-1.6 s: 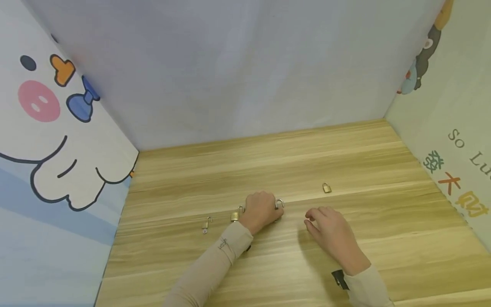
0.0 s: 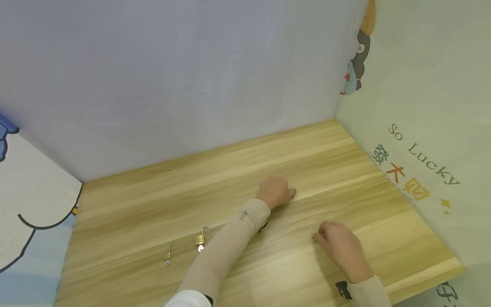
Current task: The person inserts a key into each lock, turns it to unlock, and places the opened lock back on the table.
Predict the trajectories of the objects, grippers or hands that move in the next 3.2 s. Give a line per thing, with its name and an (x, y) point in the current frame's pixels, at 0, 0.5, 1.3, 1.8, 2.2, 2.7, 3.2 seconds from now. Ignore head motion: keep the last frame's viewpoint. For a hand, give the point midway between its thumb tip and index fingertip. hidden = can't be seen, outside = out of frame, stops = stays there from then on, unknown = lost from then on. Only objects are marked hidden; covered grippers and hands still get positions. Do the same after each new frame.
small silver key on ring: (314, 237) (313, 232) (288, 235) (275, 236) (272, 235) (272, 234) (276, 239)
left hand: (283, 191) (282, 192) (266, 205) (262, 220) (259, 221) (259, 224) (264, 227)
right hand: (311, 231) (308, 234) (283, 232) (270, 235) stops

